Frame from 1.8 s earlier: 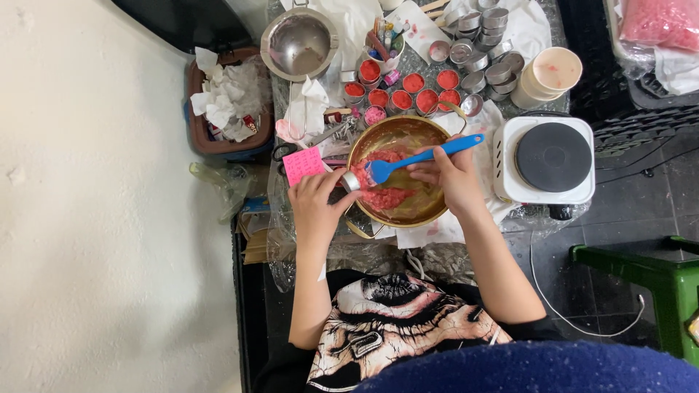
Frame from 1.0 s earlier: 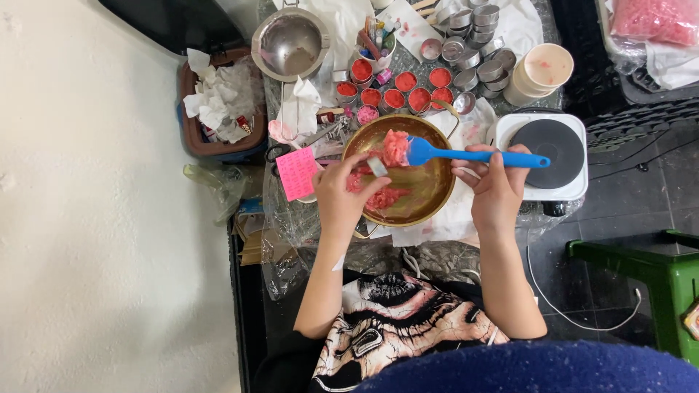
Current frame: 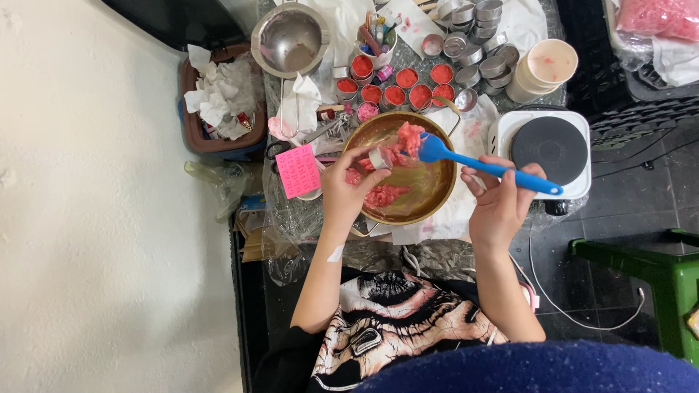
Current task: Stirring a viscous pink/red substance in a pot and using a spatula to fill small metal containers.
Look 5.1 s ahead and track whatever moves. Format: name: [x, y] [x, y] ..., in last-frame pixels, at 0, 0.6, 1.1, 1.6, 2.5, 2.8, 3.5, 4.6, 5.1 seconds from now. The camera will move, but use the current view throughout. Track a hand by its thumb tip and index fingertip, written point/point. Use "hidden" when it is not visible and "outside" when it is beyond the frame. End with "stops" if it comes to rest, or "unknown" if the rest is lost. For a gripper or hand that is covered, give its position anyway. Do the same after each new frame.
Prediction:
blue silicone spatula: [483, 166] [490, 179] [453, 201] [471, 194] [486, 190] [465, 198] [495, 184] [482, 187] [488, 192]
small round metal tin: [380, 158] [381, 154] [381, 152] [378, 156] [375, 158] [376, 164] [373, 162] [386, 172] [376, 170]
left hand: [388, 171]/[370, 149] [382, 170]/[373, 143] [382, 169]/[373, 143] [379, 177]/[365, 146] [368, 170]/[362, 146] [364, 170]/[369, 149] [373, 179]/[361, 146] [386, 189]/[377, 158] [364, 181]/[368, 160]
right hand: [512, 172]/[519, 169] [520, 192]/[531, 188] [472, 225]/[486, 219] [504, 217]/[510, 208] [524, 205]/[522, 196] [495, 218]/[499, 209] [542, 196]/[520, 190] [524, 202]/[507, 193] [527, 209]/[522, 196]

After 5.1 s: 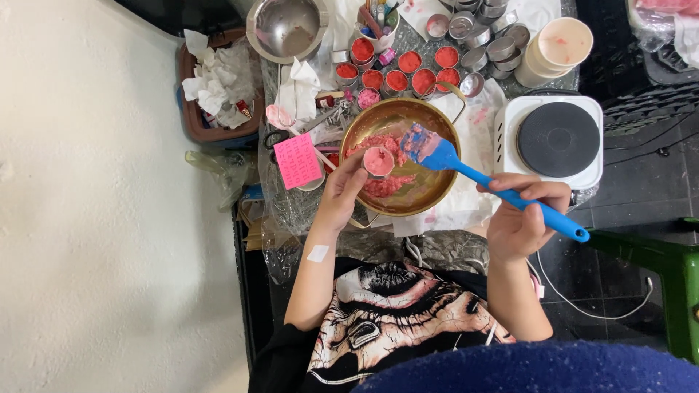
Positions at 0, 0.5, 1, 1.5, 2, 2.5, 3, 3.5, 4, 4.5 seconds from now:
blue silicone spatula: [494, 187] [487, 184] [458, 203] [456, 190] [462, 181] [468, 184] [483, 184] stops
left hand: [365, 173]/[370, 151] [366, 171]/[372, 150] [375, 172]/[375, 149] [367, 174]/[372, 152] [367, 169]/[381, 165] [376, 184]/[366, 148] [380, 181]/[360, 137] [379, 179]/[366, 141] [382, 179]/[369, 151] [382, 184]/[373, 154]
right hand: [535, 205]/[531, 192] [526, 200]/[520, 189] [487, 225]/[475, 217] [500, 210]/[483, 203] [511, 192]/[493, 193] [497, 197]/[489, 191] [520, 200]/[510, 193] [519, 197]/[509, 191] stops

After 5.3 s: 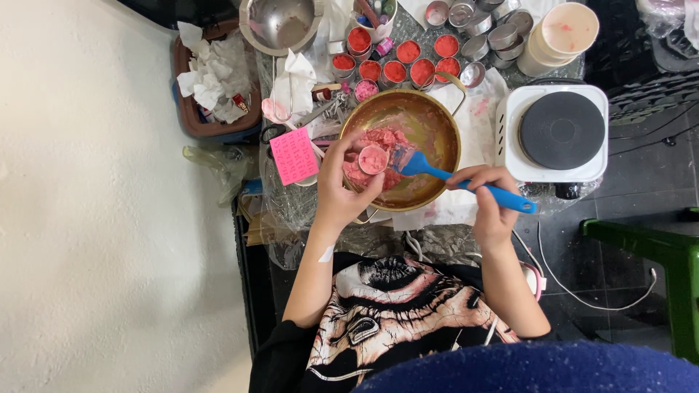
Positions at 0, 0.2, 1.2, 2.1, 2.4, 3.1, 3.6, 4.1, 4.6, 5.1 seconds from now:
blue silicone spatula: [463, 182] [455, 183] [468, 180] [506, 161] [449, 150] [435, 151] [464, 149] [467, 169] [465, 186] [463, 144]
small round metal tin: [372, 159] [374, 153] [411, 51] [403, 48] stops
small round metal tin: [437, 13] [437, 13] [437, 13] [406, 36] [331, 132] [324, 141] [343, 141] [379, 134] [380, 140] [332, 131]
left hand: [379, 173]/[358, 132] [382, 163]/[364, 119] [414, 56]/[417, 12] [407, 62]/outside [346, 145]/[319, 106] [336, 154]/[306, 124] [356, 156]/[328, 117] [387, 152]/[350, 104] [382, 156]/[359, 119] [330, 143]/[309, 117]
right hand: [483, 186]/[477, 183] [465, 186]/[460, 186] [480, 185]/[478, 177] [522, 165]/[533, 156] [464, 154]/[465, 141] [458, 150]/[461, 143] [495, 154]/[497, 147] [490, 183]/[499, 177] [485, 198]/[492, 200] [478, 148]/[489, 137]

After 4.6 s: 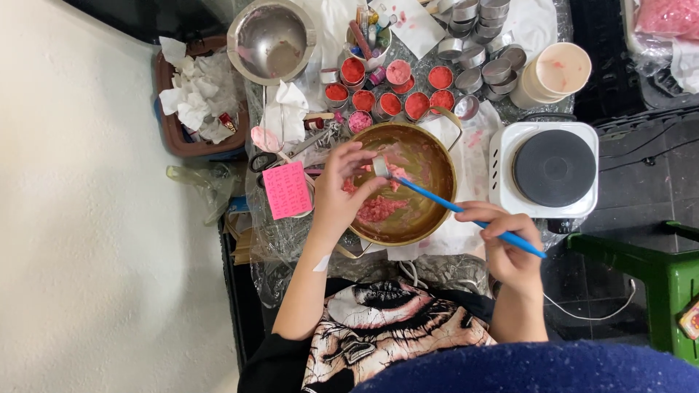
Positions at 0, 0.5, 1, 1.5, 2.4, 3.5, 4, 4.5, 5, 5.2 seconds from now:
blue silicone spatula: [465, 214] [462, 170] [417, 184] [421, 188] [468, 191] [493, 194] [477, 223] [478, 201] [470, 218] [467, 219]
small round metal tin: [381, 167] [333, 157] [326, 161] [324, 162] [371, 159] [371, 167] [372, 162] [382, 174] stops
left hand: [383, 181]/[359, 144] [330, 168]/[309, 142] [322, 170]/[302, 147] [318, 171]/[300, 150] [369, 174]/[351, 145] [360, 175]/[348, 148] [368, 180]/[345, 146] [374, 187]/[356, 150] [378, 188]/[352, 151] [380, 187]/[352, 151]
right hand: [485, 226]/[492, 229] [476, 175]/[487, 165] [432, 186]/[435, 179] [443, 187]/[444, 181] [493, 203]/[503, 196] [526, 212]/[534, 207] [504, 241]/[507, 243] [503, 224]/[512, 223] [493, 239]/[504, 236] [491, 237]/[501, 236]

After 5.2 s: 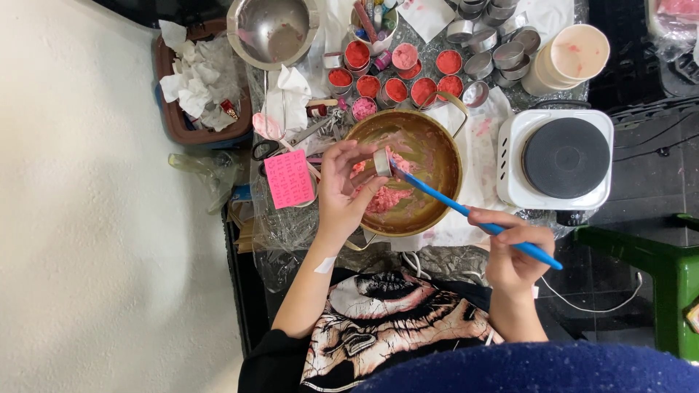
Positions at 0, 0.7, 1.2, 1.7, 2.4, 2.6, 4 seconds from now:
blue silicone spatula: [474, 215] [479, 205] [489, 218] [479, 227] [479, 222] [479, 221] [436, 175]
small round metal tin: [383, 163] [381, 167] [369, 164] [371, 165] [370, 170] [373, 174] [356, 192]
left hand: [384, 180]/[356, 142] [377, 181]/[354, 143] [367, 180]/[344, 137] [370, 183]/[344, 148] [371, 189]/[344, 153] [376, 192]/[349, 153] [359, 206]/[340, 171]
right hand: [498, 233]/[509, 233] [512, 225]/[519, 224] [516, 233]/[526, 233] [511, 245]/[521, 242] [508, 240]/[517, 237] [505, 238]/[512, 236] [412, 170]/[418, 157]

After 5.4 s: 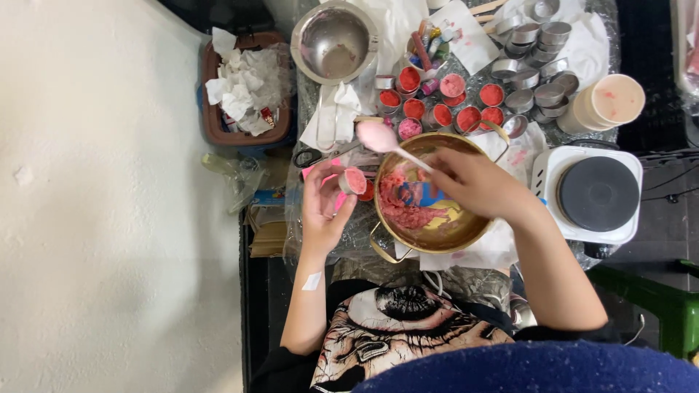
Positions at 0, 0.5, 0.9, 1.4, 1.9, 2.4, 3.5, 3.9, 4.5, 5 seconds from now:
small round metal tin: [352, 181] [414, 179] [421, 189] [421, 196] [418, 203] [416, 195] [415, 193] [416, 192] [417, 191] [419, 199]
pink-stained white plastic spoon: [404, 154] [461, 198] [464, 203] [463, 207] [465, 208] [485, 202] [453, 210] [453, 209] [461, 209] [467, 208]
left hand: [355, 198]/[332, 161] [411, 198]/[396, 157] [417, 208]/[407, 164] [414, 212]/[411, 181] [404, 199]/[415, 188] [408, 211]/[409, 178] [408, 194]/[410, 189] [409, 194]/[410, 191] [417, 200]/[407, 192] [424, 210]/[406, 192]
right hand: [431, 181]/[428, 177] [488, 222]/[475, 202] [494, 228]/[481, 205] [494, 234]/[479, 204] [497, 235]/[483, 204] [519, 224]/[504, 202] [494, 243]/[474, 211] [492, 242]/[473, 209] [495, 242]/[477, 207] [513, 242]/[485, 205]

